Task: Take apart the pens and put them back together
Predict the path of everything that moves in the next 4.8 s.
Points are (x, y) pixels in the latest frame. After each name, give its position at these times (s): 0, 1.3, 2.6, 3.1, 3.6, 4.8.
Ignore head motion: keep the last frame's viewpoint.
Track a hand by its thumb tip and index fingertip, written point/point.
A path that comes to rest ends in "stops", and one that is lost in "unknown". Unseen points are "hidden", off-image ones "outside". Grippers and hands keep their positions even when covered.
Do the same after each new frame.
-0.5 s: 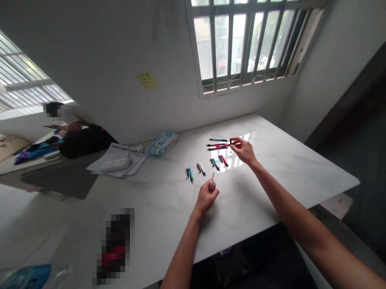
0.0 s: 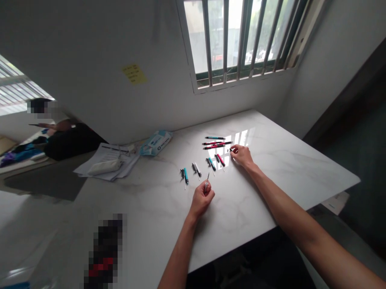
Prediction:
white pen barrel: (207, 187) (188, 187) (212, 159) hidden hidden hidden
thin pen refill: (208, 177) (211, 177) (235, 152) hidden hidden hidden
left hand: (213, 192)/(206, 193) (201, 181)/(198, 178) (217, 162)/(218, 161) (225, 152)/(226, 151) (222, 150)/(223, 148) (228, 149)/(226, 149)
right hand: (232, 152)/(229, 148) (207, 172)/(206, 170) (237, 150)/(234, 151) (235, 150)/(232, 150) stops

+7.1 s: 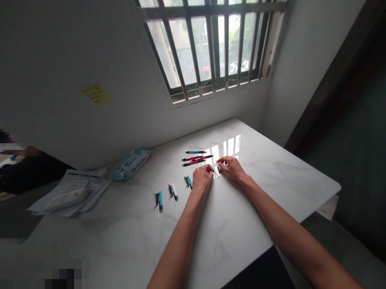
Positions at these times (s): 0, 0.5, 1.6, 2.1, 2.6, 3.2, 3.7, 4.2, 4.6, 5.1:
red pen: (203, 157) (203, 157) (207, 152) (178, 207) (183, 214) (185, 217) (193, 224) (188, 223) (186, 211) (177, 216)
black pen grip section: hidden hidden hidden hidden hidden hidden hidden (188, 215) (187, 205) (184, 206)
left hand: (210, 172)/(213, 172) (210, 170)/(211, 168) (210, 152)/(210, 152) (179, 208)/(182, 202) (186, 216)/(189, 209) (188, 215)/(194, 208) (198, 225)/(204, 222) (194, 223)/(198, 215) (189, 213)/(190, 206) (180, 212)/(184, 212)
right hand: (220, 165)/(216, 164) (217, 166)/(213, 166) (217, 163)/(214, 164) (218, 161)/(218, 164) (186, 199)/(203, 209) (190, 209)/(191, 208) (201, 214)/(205, 200) (221, 187)/(217, 186) (191, 210)/(202, 205) (172, 209)/(184, 207)

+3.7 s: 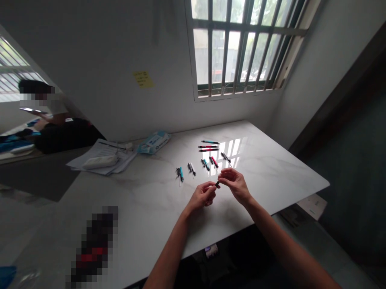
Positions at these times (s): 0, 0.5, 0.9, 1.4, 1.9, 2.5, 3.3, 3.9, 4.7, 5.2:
red pen: (212, 187) (207, 186) (205, 179) (199, 180) (206, 185) (205, 183) (205, 183) (206, 183) (206, 185) (209, 186)
black pen grip section: hidden (211, 178) (208, 172) (207, 172) (205, 172) (204, 173) (204, 171) (233, 157) (232, 171) (232, 172)
left hand: (217, 186)/(219, 189) (213, 185)/(214, 183) (208, 179)/(207, 177) (203, 176)/(203, 180) (209, 180)/(208, 180) (207, 180)/(206, 178) (208, 180)/(207, 178) (208, 180)/(207, 178) (209, 180)/(208, 180) (212, 184)/(212, 184)
right hand: (220, 179)/(222, 172) (231, 169)/(228, 168) (208, 179)/(217, 178) (198, 172)/(204, 175) (204, 176)/(203, 166) (203, 176)/(201, 167) (203, 176)/(202, 166) (233, 161)/(234, 159) (233, 172)/(233, 173) (210, 175)/(209, 176)

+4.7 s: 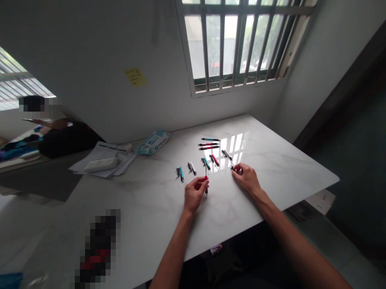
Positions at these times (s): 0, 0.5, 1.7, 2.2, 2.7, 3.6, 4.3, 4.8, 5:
red pen: (206, 185) (210, 186) (191, 182) (216, 177) (225, 168) (229, 170) (210, 177) (220, 174) (221, 173)
thin pen refill: (206, 171) (211, 171) (239, 169) (238, 169) (237, 167) (237, 171) (238, 172) (239, 175) (240, 176)
left hand: (209, 181)/(208, 179) (213, 184)/(213, 184) (202, 179)/(199, 178) (219, 180)/(220, 179) (229, 170)/(229, 168) (233, 171)/(232, 172) (211, 175)/(211, 171) (216, 177)/(214, 176) (221, 180)/(219, 178)
right hand: (235, 170)/(235, 171) (210, 176)/(209, 176) (239, 169)/(238, 169) (240, 169)/(238, 171) (242, 167)/(239, 167) (239, 169)/(236, 169) (239, 169)/(237, 168) (223, 174)/(222, 171) (224, 170)/(223, 169)

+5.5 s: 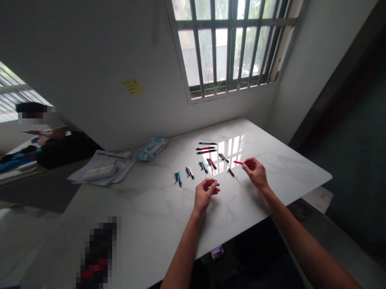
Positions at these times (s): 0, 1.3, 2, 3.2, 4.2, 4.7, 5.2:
red pen: (239, 163) (235, 170) (236, 172) (237, 177) stops
red pen: (206, 152) (206, 152) (206, 152) (206, 152) (190, 173) (195, 181) (195, 181)
left hand: (219, 182)/(216, 182) (232, 177)/(236, 173) (196, 177)/(195, 179) (165, 178)/(167, 186) (196, 182)/(191, 174) (199, 182)/(199, 179) (198, 183)/(198, 180)
right hand: (241, 165)/(244, 164) (238, 172)/(236, 173) (239, 170)/(239, 174) (233, 160)/(233, 163) (198, 169)/(200, 172) (200, 176)/(201, 179) (199, 179)/(200, 175)

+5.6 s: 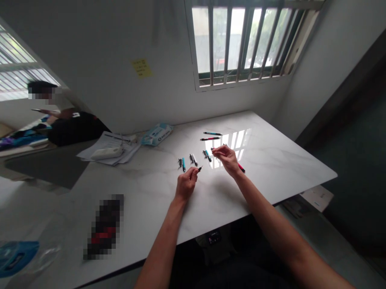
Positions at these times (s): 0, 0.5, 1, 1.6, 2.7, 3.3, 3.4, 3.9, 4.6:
black pen grip section: (199, 169) (198, 163) hidden hidden (193, 165) (195, 164) (194, 163) (195, 156) (227, 166)
left hand: (197, 170)/(199, 172) (195, 168)/(198, 161) (197, 169)/(200, 170) (202, 176)/(195, 179) stops
right hand: (214, 154)/(215, 153) (221, 167)/(216, 167) (190, 164)/(207, 167) (189, 166)/(198, 167) (193, 169)/(188, 159) (194, 169)/(189, 159) (194, 169)/(189, 160) (194, 160)/(192, 149) (228, 169)/(222, 161)

